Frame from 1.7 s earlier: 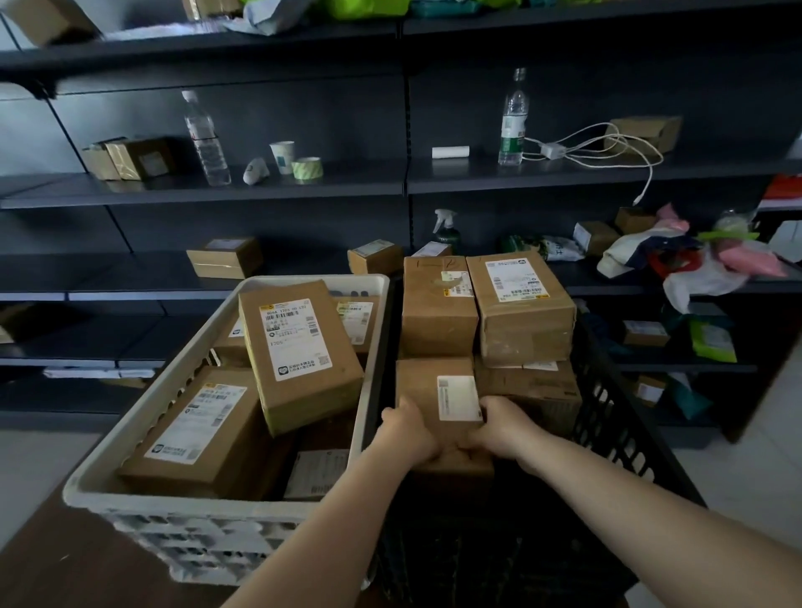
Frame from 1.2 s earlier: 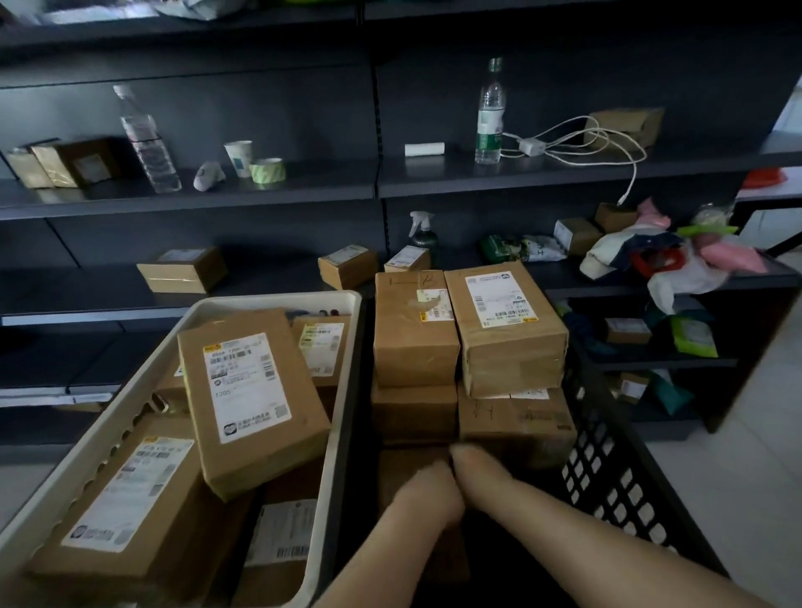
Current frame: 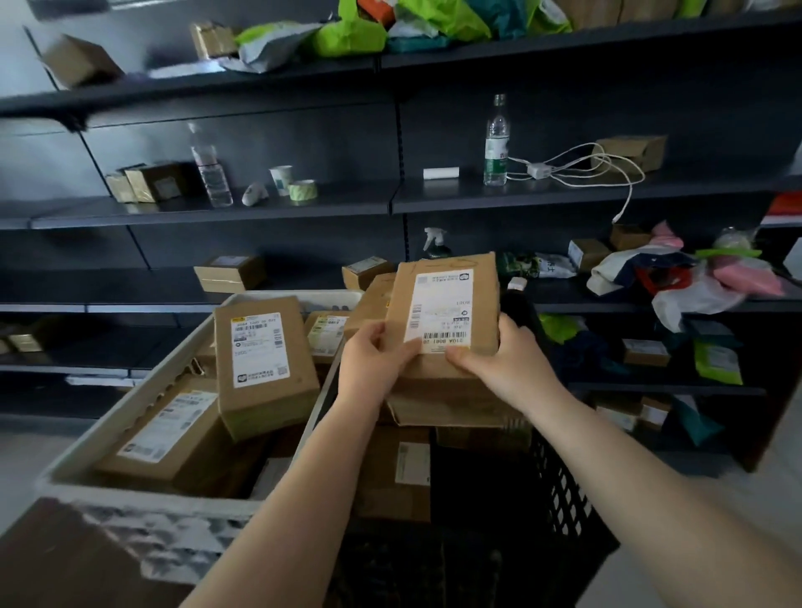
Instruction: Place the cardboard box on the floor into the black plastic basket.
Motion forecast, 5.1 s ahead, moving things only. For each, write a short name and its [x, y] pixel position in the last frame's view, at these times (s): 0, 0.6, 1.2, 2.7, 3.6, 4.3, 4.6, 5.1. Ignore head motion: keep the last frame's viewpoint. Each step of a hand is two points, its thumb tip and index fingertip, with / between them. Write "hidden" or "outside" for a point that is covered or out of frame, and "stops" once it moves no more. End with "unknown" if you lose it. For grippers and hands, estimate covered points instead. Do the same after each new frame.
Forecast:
cardboard box with large shipping label: [442, 323] [424, 407] [385, 429] [388, 444] [387, 435] stops
cardboard box with torn label and handwriting: [371, 305] [371, 305] [371, 305] [371, 305] [415, 314] [486, 465] [484, 488] [447, 476]
left hand: [418, 334]/[380, 315] [399, 395]/[363, 366] [370, 458]/[340, 430] [435, 457]/[413, 402] [415, 307]/[393, 302] [478, 474]/[468, 468] [470, 451]/[471, 434] [244, 357]/[222, 338]
right hand: [440, 348]/[476, 315] [422, 412]/[459, 374] [390, 464]/[415, 422] [465, 383]/[463, 389] [427, 310]/[450, 304] [485, 483]/[495, 470] [470, 464]/[467, 460] [296, 354]/[320, 330]

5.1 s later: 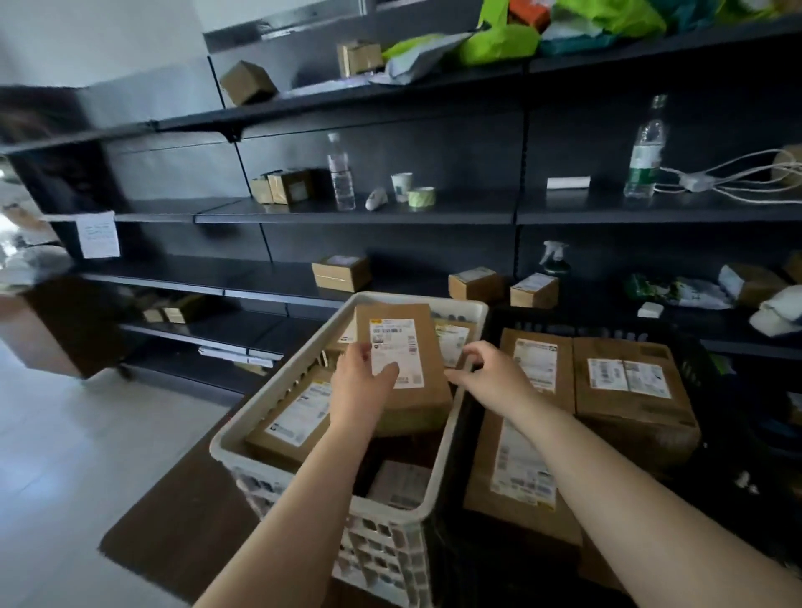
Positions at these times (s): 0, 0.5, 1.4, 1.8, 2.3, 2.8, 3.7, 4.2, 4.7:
cardboard box with torn label and handwriting: [614, 540] [585, 525] stops
labeled cardboard box with yellow-taped end: [401, 366] [398, 322] [407, 424] [411, 436] [428, 445] [417, 441] [418, 444] [418, 444] [420, 438]
long cardboard box with shipping label: [298, 417] [298, 417] [298, 417] [313, 418] [336, 421] [330, 420] [335, 427] [335, 424] [333, 417]
cardboard box with yellow-cornered label: [343, 338] [343, 338] [343, 338] [343, 338] [343, 338] [343, 338] [382, 332] stops
left hand: [392, 361]/[370, 339] [363, 343]/[347, 314] [364, 418]/[362, 393] [337, 446]/[335, 395] [324, 465]/[359, 400] [337, 368]/[337, 346] [366, 342]/[360, 330] [335, 385]/[320, 369] [319, 400]/[321, 388]
right hand: [441, 365]/[461, 342] [378, 340]/[420, 315] [366, 435]/[400, 413] [346, 480]/[373, 408] [382, 477]/[372, 414] [346, 410]/[369, 373] [390, 345]/[421, 339] [355, 387]/[389, 352] [324, 434]/[369, 394]

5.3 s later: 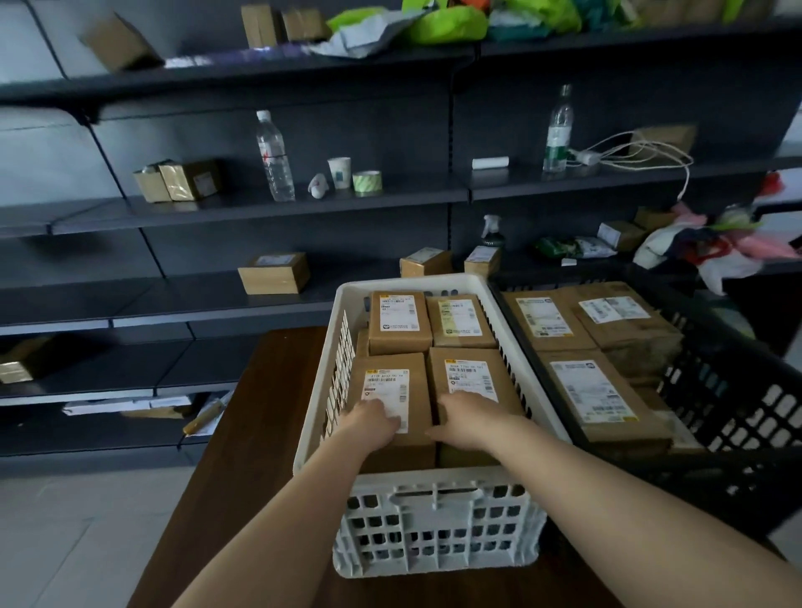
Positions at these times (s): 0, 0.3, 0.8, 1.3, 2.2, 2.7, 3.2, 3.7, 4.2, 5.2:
labeled cardboard box with yellow-taped end: [475, 399] [475, 396] [480, 416] stops
long cardboard box with shipping label: [388, 405] [387, 410] [393, 421] [392, 436] stops
cardboard box with yellow-cornered label: [400, 320] [400, 320] [400, 320] [395, 318] [456, 288] stops
cardboard box wrapped in yellowish tape: [362, 342] [362, 342] [362, 342] [362, 342] [380, 348] [382, 363] [389, 361] [387, 312] [397, 358] [378, 298]
left hand: [395, 415]/[381, 407] [399, 448]/[386, 446] [371, 371]/[365, 361] [386, 328]/[377, 329] [382, 347]/[383, 346] [370, 354]/[364, 347] [378, 346]/[374, 355] [360, 287]/[361, 289] [362, 342]/[363, 326] [371, 283]/[343, 301]
right hand: [419, 431]/[431, 414] [439, 451]/[447, 429] [398, 360]/[412, 339] [400, 324]/[419, 325] [419, 294]/[416, 272] [397, 350]/[400, 346] [391, 349]/[389, 354] [369, 274]/[381, 281] [355, 338]/[420, 317] [385, 286]/[390, 299]

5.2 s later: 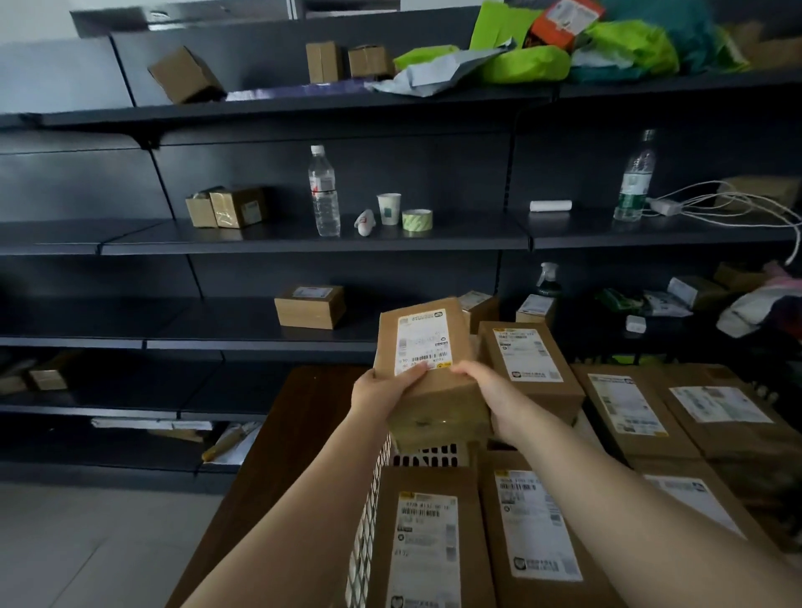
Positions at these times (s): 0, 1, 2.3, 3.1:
cardboard box with yellow-cornered label: [528, 367] [528, 367] [441, 398] [451, 411]
cardboard box wrapped in yellowish tape: [430, 370] [422, 432] [442, 457] hidden
left hand: [427, 360]/[389, 370] [417, 432]/[415, 426] [432, 435]/[421, 405] [469, 596]/[463, 477]
right hand: [444, 365]/[447, 378] [435, 417]/[433, 414] [453, 438]/[453, 405] outside/[492, 488]

